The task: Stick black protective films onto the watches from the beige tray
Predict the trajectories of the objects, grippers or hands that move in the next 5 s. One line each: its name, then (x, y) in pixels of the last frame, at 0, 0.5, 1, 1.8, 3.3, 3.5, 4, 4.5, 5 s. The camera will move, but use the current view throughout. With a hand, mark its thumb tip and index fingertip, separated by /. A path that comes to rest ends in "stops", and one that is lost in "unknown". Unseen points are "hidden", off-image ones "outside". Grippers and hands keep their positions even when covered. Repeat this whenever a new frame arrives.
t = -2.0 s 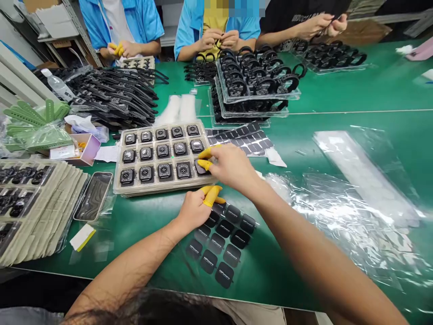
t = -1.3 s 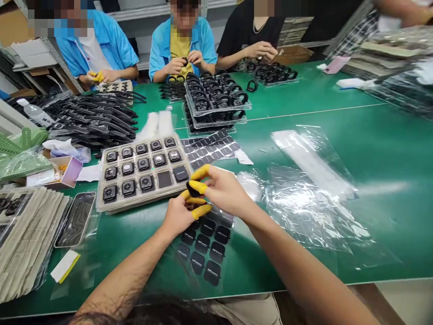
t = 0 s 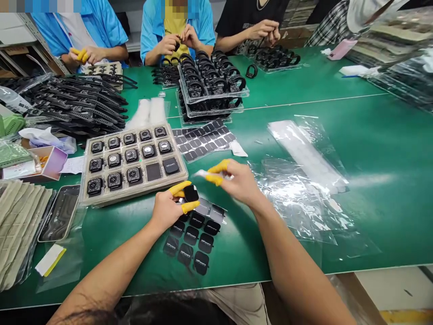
black smartwatch body: (191, 193) (189, 191) (191, 193) (193, 194) (193, 195) (186, 172) (168, 171) (153, 171) (153, 171)
black smartwatch body: (134, 175) (134, 175) (134, 175) (134, 175) (134, 175) (134, 175) (132, 176) (164, 182) (191, 196)
clear sheet of black films: (195, 235) (195, 235) (198, 225) (199, 237) stops
white wiping cloth: (205, 174) (195, 174) (222, 166) stops
left hand: (197, 205)/(190, 184) (197, 202)/(190, 184) (198, 204)/(189, 183) (199, 206)/(194, 185) (193, 193)/(194, 194) (185, 186)/(193, 191) (187, 196)/(188, 194) (194, 200)/(192, 192) (198, 206)/(189, 181)
right hand: (204, 178)/(203, 178) (203, 178)/(203, 179) (215, 197)/(217, 190) (193, 192)/(197, 186) (193, 195)/(192, 189) (182, 169)/(183, 165) (127, 179)/(136, 176) (163, 178)/(162, 173) (191, 194)/(189, 190)

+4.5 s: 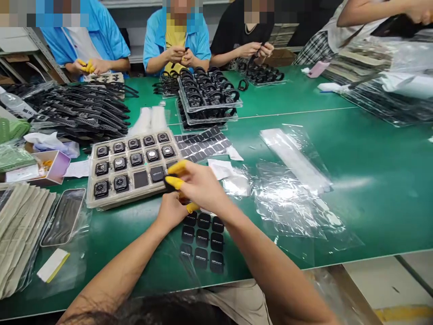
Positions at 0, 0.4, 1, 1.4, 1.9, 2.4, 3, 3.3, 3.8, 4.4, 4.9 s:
black smartwatch body: (170, 183) (195, 197) (194, 196) (190, 195) (191, 193) (190, 192) (194, 196) (194, 196) (195, 196) (193, 195) (199, 199)
clear sheet of black films: (202, 238) (202, 238) (202, 238) (202, 238) (202, 238) (205, 218) (215, 221) (211, 221) stops
white wiping cloth: (221, 169) (221, 169) (219, 169) (190, 187) (212, 167) stops
black protective film: hidden hidden hidden hidden hidden (215, 193) (213, 211) (212, 222) (211, 197) (209, 200) (200, 198)
left hand: (197, 201)/(194, 193) (201, 207)/(191, 183) (202, 205)/(193, 188) (201, 207)/(195, 192) (200, 202)/(190, 184) (199, 202)/(188, 183) (205, 207)/(195, 188) (204, 208)/(195, 188) (204, 206)/(195, 187) (202, 203)/(193, 186) (202, 211)/(199, 191)
right hand: (169, 179)/(168, 174) (194, 195)/(192, 192) (233, 169)/(232, 163) (197, 193)/(193, 195) (210, 191)/(209, 179) (205, 194)/(204, 187) (232, 212)/(231, 212) (212, 218)/(212, 217) (210, 193)/(210, 187) (209, 193)/(212, 188) (198, 195)/(202, 192)

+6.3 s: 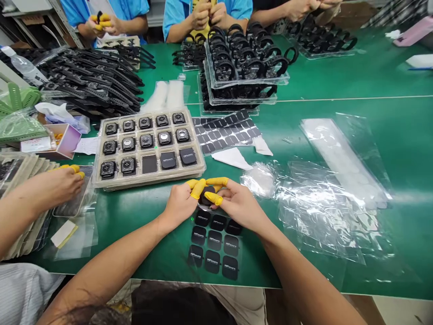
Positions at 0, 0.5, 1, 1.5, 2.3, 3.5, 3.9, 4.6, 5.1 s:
black smartwatch body: (207, 195) (146, 164) stops
black smartwatch body: (128, 165) (128, 165) (118, 169) (211, 187) (205, 190) (206, 189) (205, 188) (210, 194) (211, 194)
clear sheet of black films: (215, 240) (215, 240) (215, 240) (215, 240) (215, 240) (215, 240) (215, 221) (224, 218) (223, 215)
white wiping cloth: (231, 158) (231, 158) (231, 158) (231, 158) (242, 167) (212, 178) (242, 165) stops
right hand: (209, 196)/(208, 185) (138, 156)/(140, 153) (111, 169)/(119, 163) (210, 182)/(214, 181) (238, 163)/(239, 169) (221, 179)/(219, 183) (222, 190)/(212, 185) (223, 182)/(220, 182) (232, 171)/(232, 171)

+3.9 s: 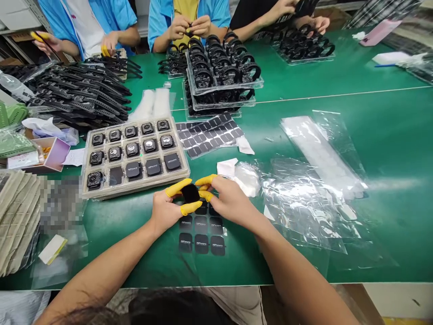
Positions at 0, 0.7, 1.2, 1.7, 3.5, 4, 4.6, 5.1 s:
black smartwatch body: (190, 192) (195, 197) (197, 198) (195, 197) (121, 174) (118, 174) stops
black smartwatch body: (95, 180) (95, 180) (95, 180) (95, 180) (95, 180) (130, 181) (185, 183) (193, 193)
black protective film: hidden hidden (205, 176) (195, 197) (123, 174) hidden hidden hidden
left hand: (199, 205)/(190, 182) (202, 208)/(197, 189) stops
right hand: (207, 193)/(197, 188) (207, 186)/(204, 185) (213, 174)/(214, 175) (194, 196)/(200, 190) (127, 172)/(124, 168) (87, 187)/(93, 180) (178, 183)/(184, 173) (195, 191)/(195, 189)

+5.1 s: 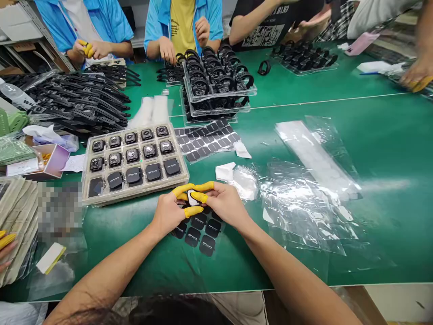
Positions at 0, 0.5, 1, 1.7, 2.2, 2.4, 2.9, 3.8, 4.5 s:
black smartwatch body: (193, 197) (194, 197) (190, 199) (190, 194) (184, 190) (183, 190) (193, 197) (195, 200) (195, 201)
clear sheet of black films: (198, 226) (198, 226) (198, 226) (198, 226) (201, 202) (201, 201) (208, 218) (203, 226) (203, 226)
white wiping cloth: (225, 172) (225, 172) (188, 201) (208, 180) (212, 178) (212, 177) (214, 178) (217, 180) (217, 180)
left hand: (201, 210)/(195, 186) (201, 208)/(195, 188) (199, 211)/(196, 189) (199, 206)/(191, 185) (192, 199)/(182, 179) (193, 199)/(182, 178) (199, 208)/(194, 187) (199, 211)/(196, 190) (200, 211)/(196, 190)
right hand: (195, 195)/(195, 193) (231, 178)/(236, 176) (199, 194)/(197, 196) (209, 180)/(208, 180) (213, 184)/(213, 178) (213, 182)/(216, 181) (209, 192)/(209, 183) (193, 197)/(200, 193) (193, 198)/(200, 192)

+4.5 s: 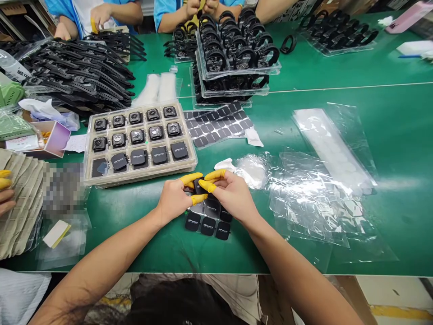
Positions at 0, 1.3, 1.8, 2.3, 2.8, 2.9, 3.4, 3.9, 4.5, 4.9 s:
black smartwatch body: (201, 187) (97, 169) stops
black smartwatch body: (174, 129) (174, 129) (175, 130) (195, 157) (196, 181) (196, 181) (197, 183) (196, 180) (195, 178) (192, 178)
clear sheet of black films: (210, 212) (210, 212) (210, 212) (210, 212) (210, 212) (210, 212) (210, 212) (210, 212) (210, 212) (211, 192)
white wiping cloth: (225, 165) (225, 165) (225, 165) (225, 165) (225, 165) (225, 165) (215, 177) (203, 167) (213, 162) (221, 159)
left hand: (205, 197)/(202, 176) (188, 177)/(190, 182) (196, 177)/(204, 183) (203, 185)/(203, 177) (205, 194)/(198, 173) (205, 192)/(198, 172) (205, 195)/(199, 174) (205, 193)/(199, 171) (204, 190)/(195, 171) (202, 189)/(191, 166)
right hand: (200, 184)/(206, 178) (113, 141)/(118, 139) (173, 133)/(175, 129) (193, 154)/(196, 147) (216, 171)/(213, 172) (245, 158)/(243, 156) (210, 176)/(207, 178) (205, 172)/(205, 176) (214, 166)/(213, 168) (215, 174)/(214, 169)

